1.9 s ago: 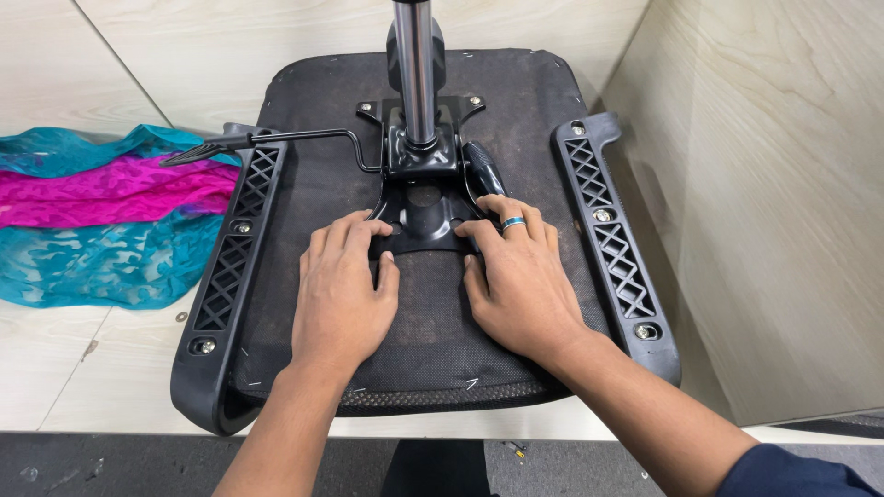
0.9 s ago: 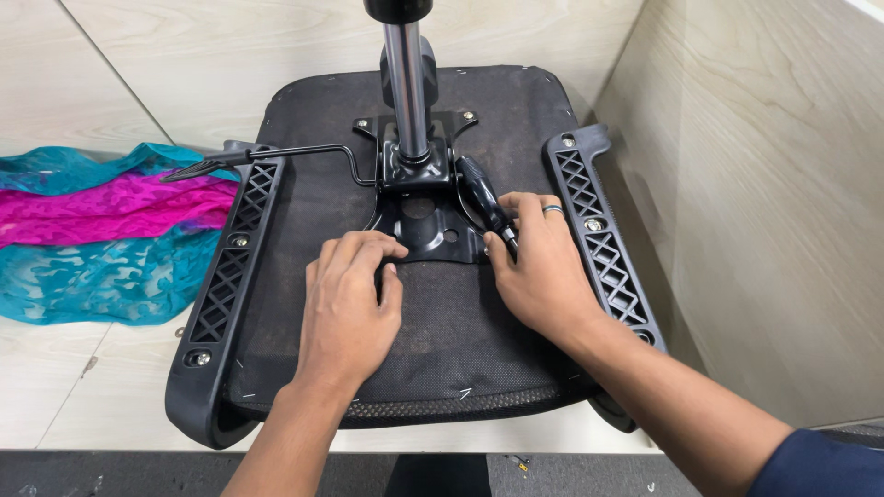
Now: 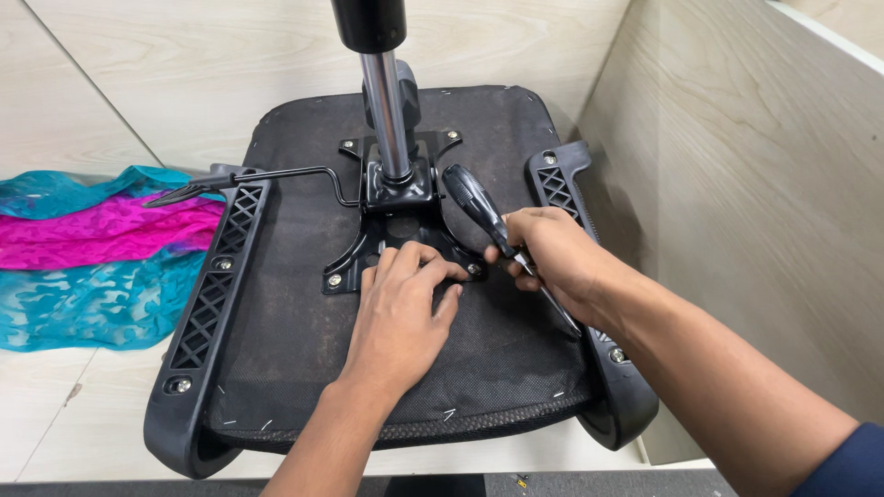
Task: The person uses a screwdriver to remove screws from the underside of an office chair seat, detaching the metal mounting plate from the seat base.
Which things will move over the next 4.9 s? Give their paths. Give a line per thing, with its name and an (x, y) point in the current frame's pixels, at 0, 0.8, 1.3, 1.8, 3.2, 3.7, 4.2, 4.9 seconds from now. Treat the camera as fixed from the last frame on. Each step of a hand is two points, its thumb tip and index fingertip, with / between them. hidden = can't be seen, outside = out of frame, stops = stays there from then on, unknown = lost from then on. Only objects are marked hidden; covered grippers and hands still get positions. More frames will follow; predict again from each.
black-handled screwdriver: (495, 228) (530, 186) (528, 165) (520, 158) (492, 169) (513, 173) (521, 178) (522, 179)
left hand: (457, 294)/(459, 278) (476, 278)/(475, 262) (476, 277)/(475, 262) (480, 272)/(473, 259) stops
right hand: (506, 231)/(490, 246) (515, 179)/(543, 133) (518, 172)/(571, 61) (514, 163)/(571, 61) (487, 140)/(510, 71) (509, 101)/(550, 117) (525, 101)/(572, 150) (515, 124)/(544, 109)

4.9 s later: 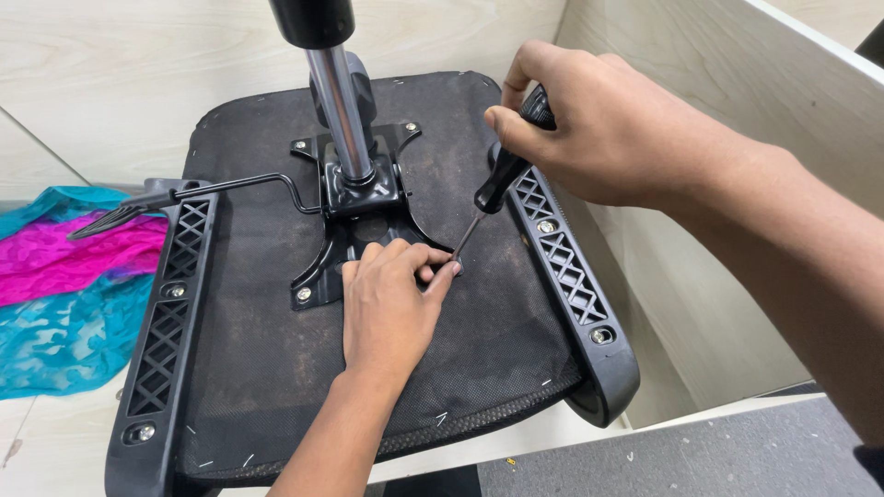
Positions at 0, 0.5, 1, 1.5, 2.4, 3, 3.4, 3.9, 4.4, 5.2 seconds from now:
black-handled screwdriver: (500, 177) (468, 174) (472, 175) (493, 178) (501, 181) (495, 177) (491, 177) (489, 176) (490, 175) (490, 184)
right hand: (490, 120)/(517, 101) (442, 100)/(479, 107) (457, 93)/(496, 116) (483, 107)/(513, 112) (502, 102)/(534, 124) (478, 96)/(508, 90) (481, 103)/(505, 99) (486, 98)/(506, 95) (482, 92)/(524, 90) (495, 122)/(519, 81)

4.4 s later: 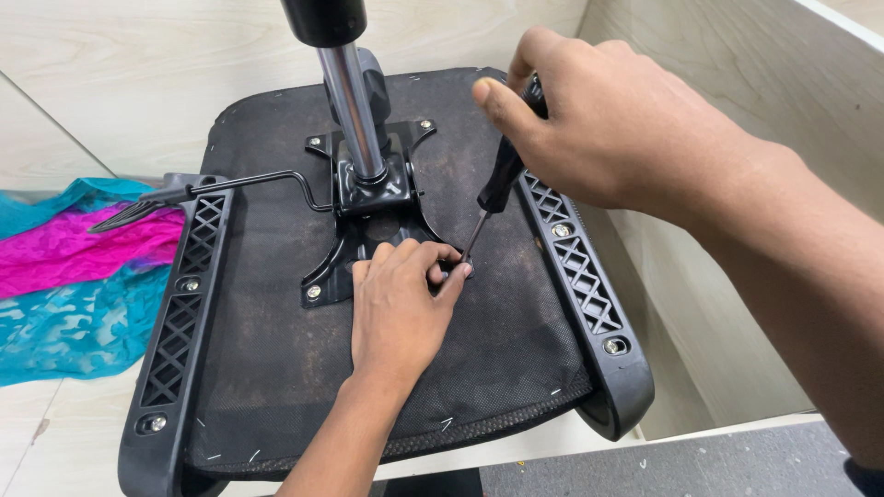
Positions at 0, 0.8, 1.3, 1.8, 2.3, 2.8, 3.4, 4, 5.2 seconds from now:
black-handled screwdriver: (501, 178) (501, 187) (503, 192) (507, 191) (483, 192) (503, 189) (514, 191) (501, 187) (502, 192)
right hand: (494, 95)/(538, 91) (507, 125)/(532, 82) (499, 123)/(517, 101) (489, 116)/(540, 87) (448, 103)/(514, 100) (495, 105)/(565, 136) (504, 122)/(552, 133) (491, 126)/(535, 97) (493, 122)/(539, 140)

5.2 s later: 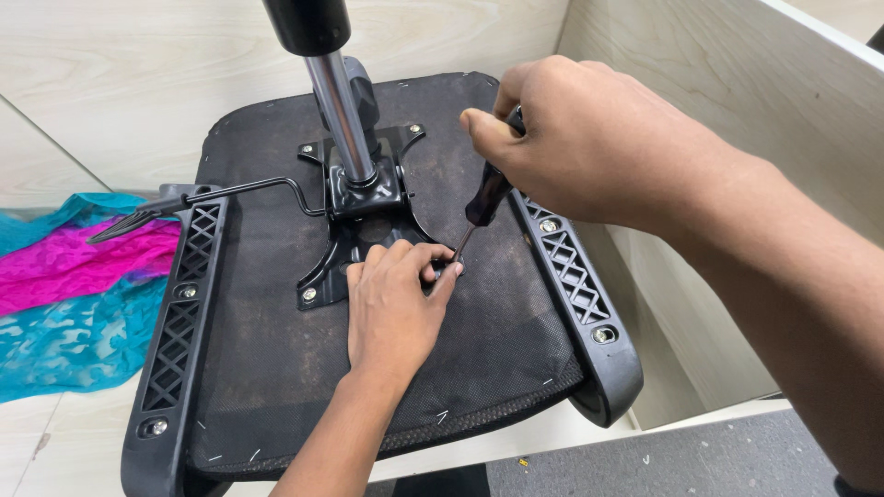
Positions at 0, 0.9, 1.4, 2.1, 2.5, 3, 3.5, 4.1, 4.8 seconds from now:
right hand: (477, 125)/(523, 140) (479, 110)/(527, 101) (488, 109)/(531, 133) (487, 103)/(507, 102) (487, 98)/(511, 97) (486, 101)/(519, 97) (501, 112)/(546, 152) (480, 100)/(510, 93) (489, 105)/(546, 140)

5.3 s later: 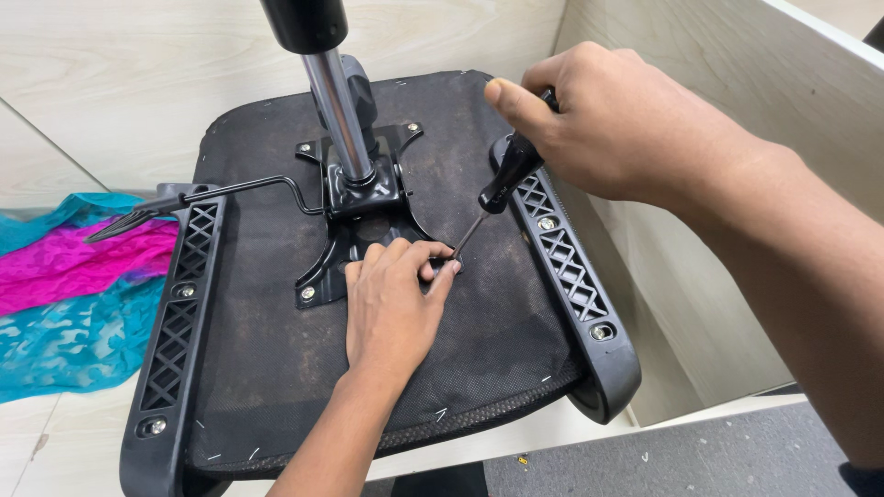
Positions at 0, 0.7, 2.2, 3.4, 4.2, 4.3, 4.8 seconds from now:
black-handled screwdriver: (507, 178) (488, 175) (497, 179) (493, 177) (490, 175) stops
right hand: (510, 101)/(541, 125) (484, 101)/(503, 83) (495, 104)/(518, 109) (493, 103)/(514, 95) (480, 102)/(497, 86) (488, 108)/(502, 87) (484, 103)/(499, 97)

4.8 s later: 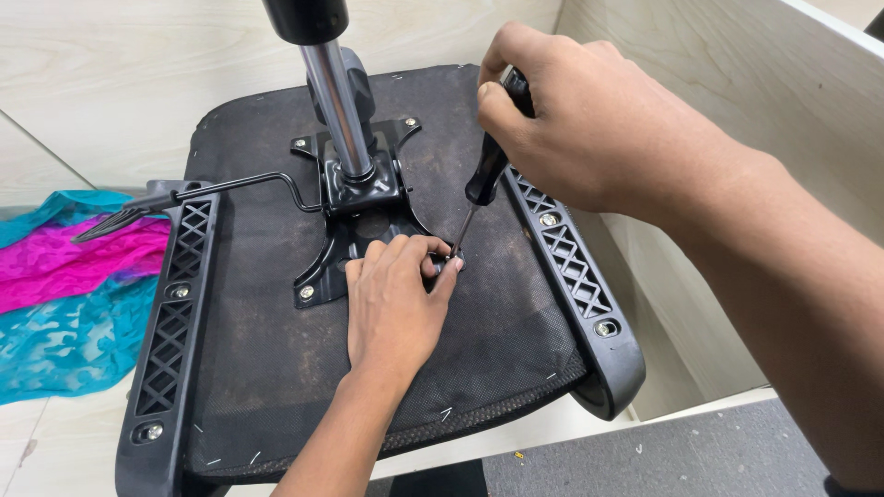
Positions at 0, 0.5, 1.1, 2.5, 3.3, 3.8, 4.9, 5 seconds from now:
right hand: (489, 95)/(503, 89) (496, 83)/(506, 94) (502, 99)/(542, 134) (477, 92)/(508, 97) (458, 90)/(468, 105) (477, 96)/(495, 63) (457, 92)/(476, 85) (477, 96)/(484, 79)

